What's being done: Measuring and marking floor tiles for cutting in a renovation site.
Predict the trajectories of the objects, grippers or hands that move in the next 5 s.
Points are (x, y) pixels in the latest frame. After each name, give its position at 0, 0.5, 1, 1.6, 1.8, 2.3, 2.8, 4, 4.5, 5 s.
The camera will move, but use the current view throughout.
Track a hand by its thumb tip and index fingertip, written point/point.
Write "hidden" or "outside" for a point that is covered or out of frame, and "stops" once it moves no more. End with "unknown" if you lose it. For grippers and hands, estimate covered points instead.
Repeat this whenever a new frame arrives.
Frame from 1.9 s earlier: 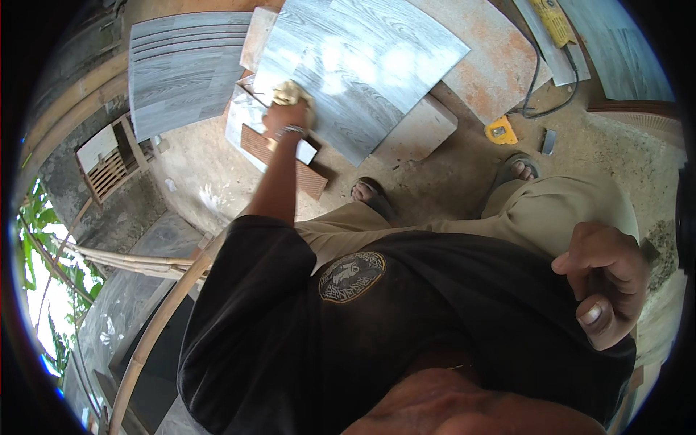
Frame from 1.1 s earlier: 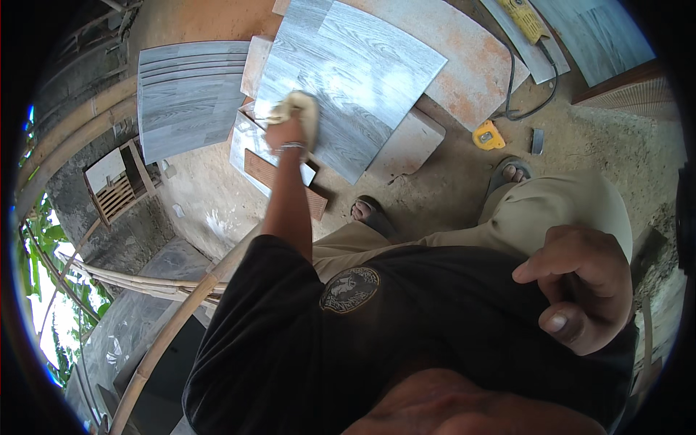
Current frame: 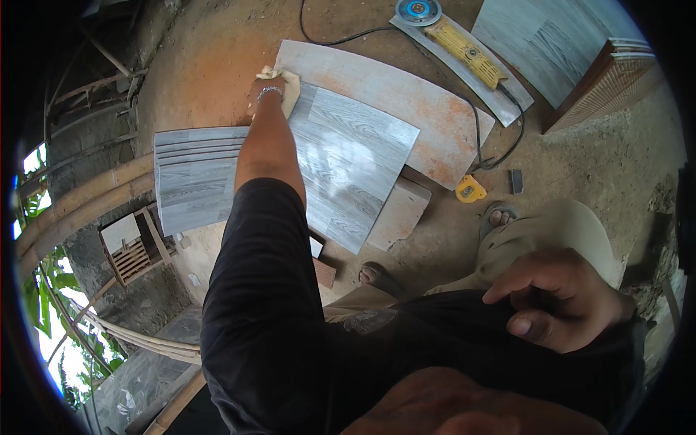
cream wiping cloth: (285, 86) (366, 114) (320, 138) (397, 233) (297, 183) (309, 225) (408, 122) (514, 78) stops
grey wood-grain floor tile: (339, 158) (339, 158) (339, 158) (339, 158) (339, 158) (339, 158) (339, 158) (314, 161) (271, 204) (199, 262)
left hand: (282, 78)/(266, 84) (387, 120)/(370, 111) (319, 146)/(304, 141) (372, 229)/(373, 222) (299, 186)/(283, 183) (304, 213)/(302, 225) (408, 137)/(387, 115) (400, 188)/(404, 167) (298, 149)/(299, 145) (151, 194)/(148, 190)
right hand: (511, 333)/(496, 299) (522, 298)/(509, 266) (471, 333)/(464, 299) (437, 352)/(435, 317) (444, 355)/(438, 321) (478, 360)/(465, 329) (471, 345)/(464, 321) (442, 351)/(435, 326) (455, 367)/(443, 344) (449, 346)/(442, 327)

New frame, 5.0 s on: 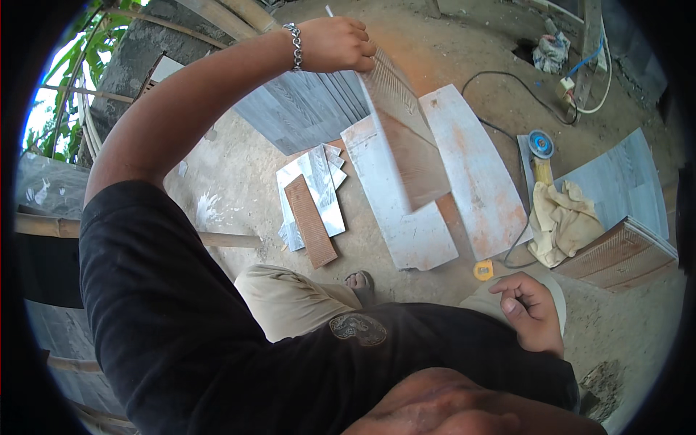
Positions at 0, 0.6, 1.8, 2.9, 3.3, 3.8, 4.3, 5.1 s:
grey wood-grain floor tile: (399, 130) (402, 148) (406, 168) (414, 183) (384, 189) (390, 179) (390, 186) (390, 186)
yellow tape measure: (483, 270) (483, 270) (483, 270) (483, 270) (487, 269) (446, 271) (365, 251) (525, 209)
left hand: (356, 65)/(359, 61) (375, 131)/(370, 122) (378, 121)/(361, 124) (328, 255)/(318, 265) (361, 242)/(362, 252) (370, 240)/(365, 241) (345, 244)/(342, 238) (363, 239)/(353, 234)
right hand: (502, 302)/(496, 293) (508, 306)/(502, 295) (510, 312)/(505, 303) (544, 235)/(540, 243) (477, 277)/(497, 279) (431, 270)/(440, 270) (351, 253)/(369, 243) (521, 218)/(518, 193)

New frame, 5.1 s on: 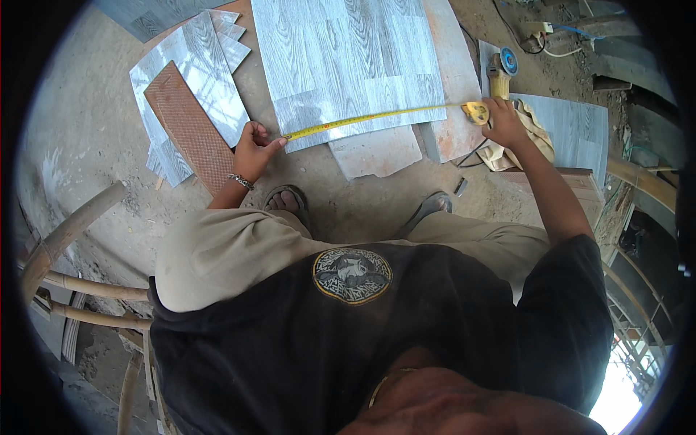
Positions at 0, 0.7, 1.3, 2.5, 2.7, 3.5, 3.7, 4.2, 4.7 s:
yellow tape measure: (475, 112) (466, 114) (469, 119) (467, 97) (466, 93) (468, 103) (468, 103) (468, 103) (467, 96)
small dark marking tool: (460, 187) (459, 188) (459, 191) (469, 127) (470, 114) (335, 138) (331, 143) (323, 166) (372, 125)
left hand: (283, 141)/(264, 136) (229, 157)/(224, 136) (269, 155)/(269, 155) (278, 120)/(274, 125) (277, 116)/(264, 108) (311, 127)/(315, 137) (315, 137)/(312, 143) (314, 159)/(312, 162) (306, 123)/(301, 116)
right hand: (486, 126)/(486, 100) (461, 187)/(473, 198) (459, 184)/(465, 185) (464, 109)/(475, 85) (472, 93)/(456, 91) (337, 146)/(349, 124) (335, 156)/(339, 129) (340, 173)/(327, 159) (365, 125)/(373, 132)

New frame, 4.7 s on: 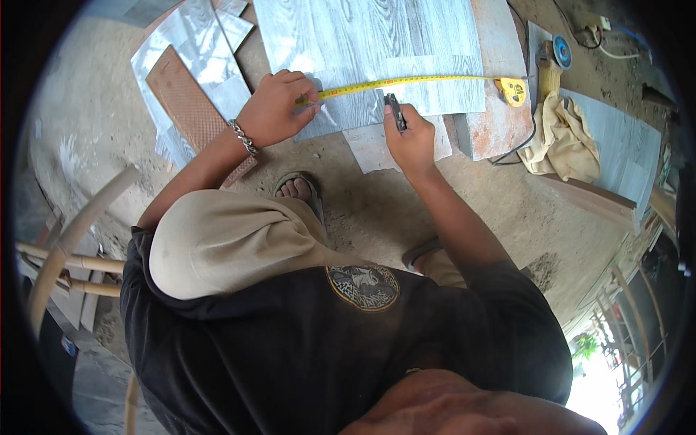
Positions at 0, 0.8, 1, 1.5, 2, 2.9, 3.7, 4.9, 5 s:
small dark marking tool: (395, 112) (375, 132) (376, 128) (379, 138) (377, 134) (398, 93) stops
left hand: (315, 109)/(309, 101) (303, 70)/(302, 63) (277, 102)/(273, 95) (280, 103)/(281, 108) (285, 99)/(284, 103) (367, 85)/(360, 80) (370, 84)/(365, 75) stops
right hand: (387, 112)/(396, 121) (369, 130)/(380, 131) (370, 125)/(379, 128) (374, 135)/(382, 135) (371, 133)/(380, 135) (393, 95)/(401, 102) (392, 90)/(399, 97) stops

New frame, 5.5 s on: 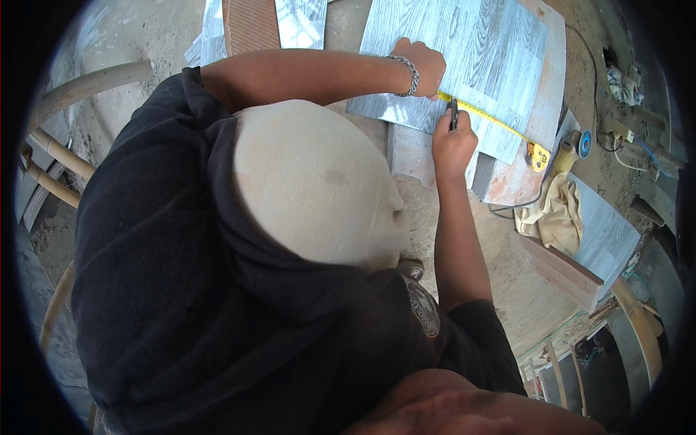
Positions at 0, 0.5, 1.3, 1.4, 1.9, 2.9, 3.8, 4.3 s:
small dark marking tool: (454, 114) (463, 132) (462, 132) hidden hidden (456, 114) (455, 107) (521, 157)
left hand: (431, 98)/(429, 87) (431, 98)/(426, 86) (433, 94)/(427, 87) (435, 96)/(430, 89) (433, 97)/(427, 88) (434, 98)/(433, 89) (434, 98)/(431, 86) (401, 79)/(405, 61)
right hand: (448, 112)/(451, 121) (458, 128)/(458, 133) (459, 115)/(460, 123) (457, 113)/(458, 124) (446, 120)/(452, 126) (450, 112)/(452, 121) (449, 109)/(453, 116) (515, 156)/(519, 153)

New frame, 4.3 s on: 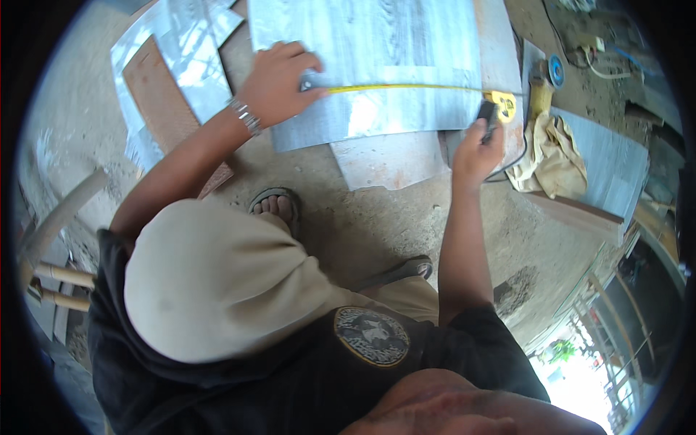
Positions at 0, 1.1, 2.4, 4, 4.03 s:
yellow tape measure: (502, 107) (493, 19) outside outside outside
small dark marking tool: (487, 117) (514, 26) outside outside outside
left hand: (319, 92)/(314, 71) (241, 6)/(237, 3) outside stops
right hand: (480, 119)/(483, 113) (475, 16)/(519, 23) outside outside outside

